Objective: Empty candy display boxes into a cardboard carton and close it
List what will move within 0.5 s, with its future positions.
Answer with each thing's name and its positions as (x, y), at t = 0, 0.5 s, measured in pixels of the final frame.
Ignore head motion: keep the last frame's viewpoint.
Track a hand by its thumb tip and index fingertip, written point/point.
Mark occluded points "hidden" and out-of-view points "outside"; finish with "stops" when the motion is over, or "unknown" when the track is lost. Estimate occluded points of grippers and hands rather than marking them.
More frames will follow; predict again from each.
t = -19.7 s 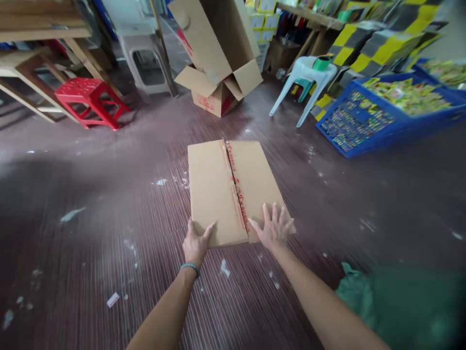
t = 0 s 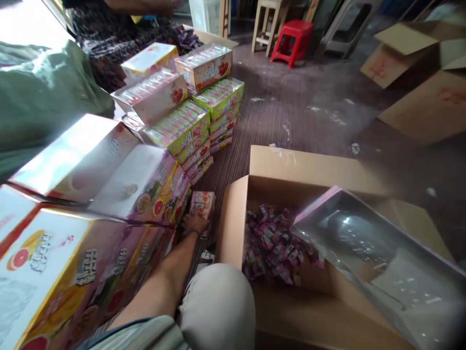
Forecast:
pink candy display box: (201, 207) (198, 179)
left hand: (208, 220)/(192, 206) (201, 204)/(183, 180)

